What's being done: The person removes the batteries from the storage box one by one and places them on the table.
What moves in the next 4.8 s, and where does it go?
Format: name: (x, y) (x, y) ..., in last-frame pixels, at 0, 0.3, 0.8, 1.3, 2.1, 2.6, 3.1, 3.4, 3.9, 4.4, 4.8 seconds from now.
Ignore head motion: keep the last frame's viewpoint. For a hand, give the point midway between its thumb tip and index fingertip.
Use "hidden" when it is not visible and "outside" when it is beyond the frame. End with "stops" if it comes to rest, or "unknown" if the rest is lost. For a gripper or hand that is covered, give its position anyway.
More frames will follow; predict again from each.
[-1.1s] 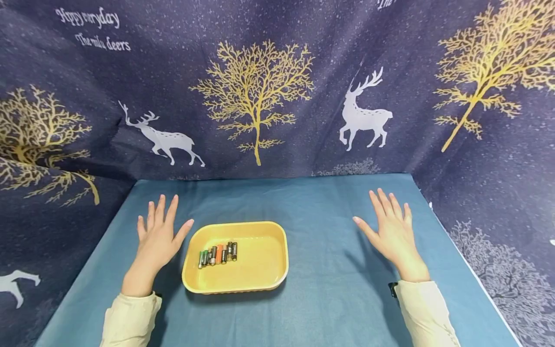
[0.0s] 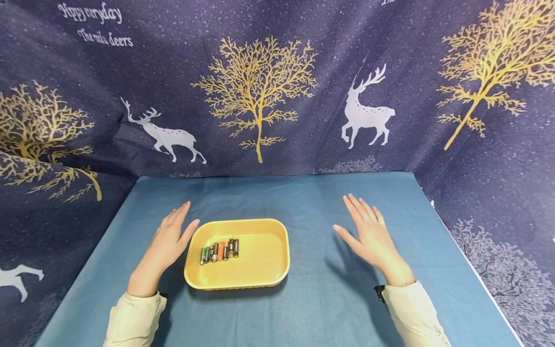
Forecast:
left hand: (191, 212) (194, 218) (199, 223) (200, 228) (199, 234) stops
right hand: (339, 213) (333, 218) (329, 224) (328, 226) (325, 227) (315, 220) unknown

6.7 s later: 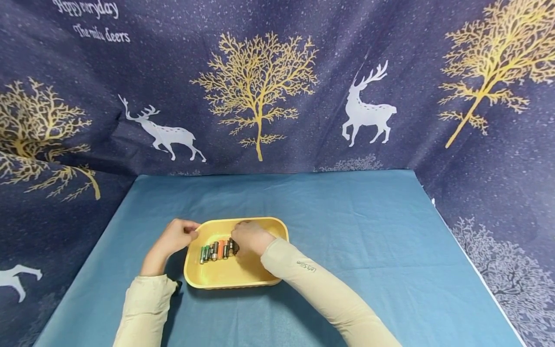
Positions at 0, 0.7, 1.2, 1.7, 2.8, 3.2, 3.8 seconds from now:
black battery: (236, 247) (235, 248) (239, 243) (254, 234) (298, 229) (304, 240) (304, 246)
right hand: (237, 252) (238, 255) (239, 246) (252, 236) (298, 233) (303, 243) (303, 251)

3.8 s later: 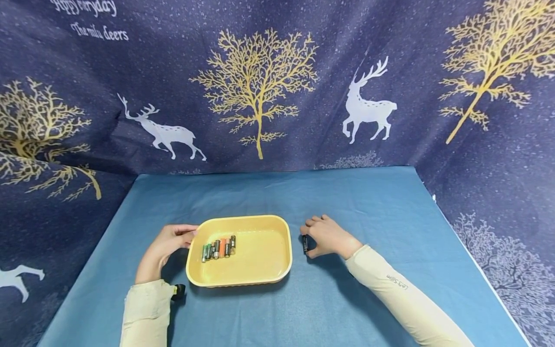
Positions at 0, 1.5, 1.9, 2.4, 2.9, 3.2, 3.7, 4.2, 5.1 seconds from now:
right hand: (305, 249) (279, 222) (257, 221) (237, 227) (224, 239) (224, 241) (228, 250) (230, 249) (234, 247)

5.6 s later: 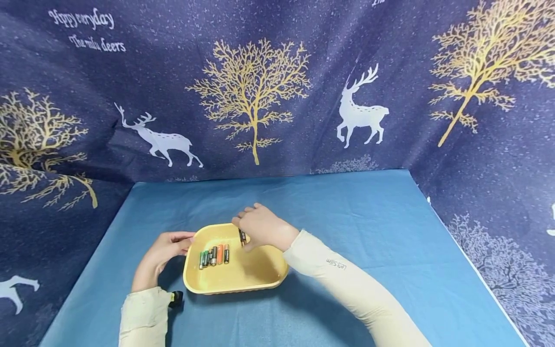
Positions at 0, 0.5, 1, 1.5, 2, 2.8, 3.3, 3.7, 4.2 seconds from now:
black and gold battery: (243, 236) (261, 231) (277, 226) (293, 225) (305, 230) (306, 246) stops
right hand: (238, 239) (255, 234) (274, 229) (291, 229) (303, 234) (305, 249) (305, 251) (305, 251) (293, 239)

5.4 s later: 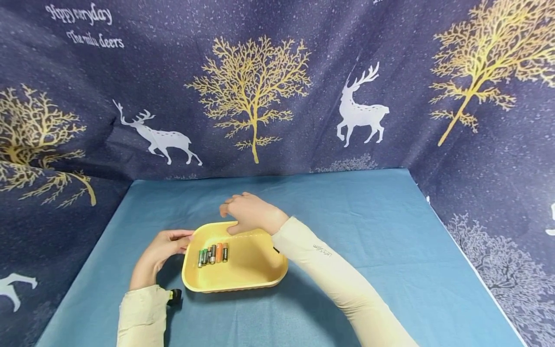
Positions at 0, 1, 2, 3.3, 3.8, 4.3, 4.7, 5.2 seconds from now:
black battery with red end: (225, 253) (225, 253) (225, 254) (228, 254) (231, 253) (239, 247) (249, 242) (261, 234)
right hand: (225, 226) (217, 253) (222, 258) (227, 261) (231, 257) (240, 251) (249, 248) (260, 241)

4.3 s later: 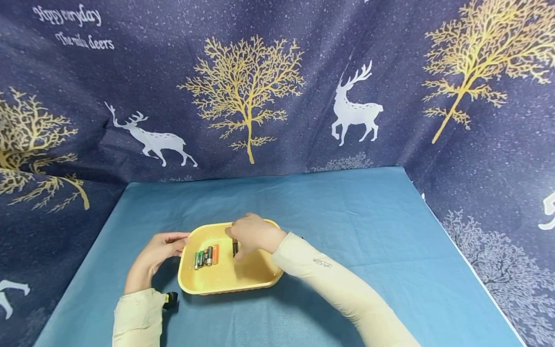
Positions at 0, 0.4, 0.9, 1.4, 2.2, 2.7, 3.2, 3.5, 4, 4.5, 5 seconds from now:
black battery with red end: (235, 248) (245, 243) (256, 234) (270, 230) (291, 228) (305, 238) (306, 245) stops
right hand: (236, 252) (245, 249) (256, 242) (269, 237) (290, 234) (305, 243) (307, 250) (306, 250) (302, 251) (300, 249) (280, 226)

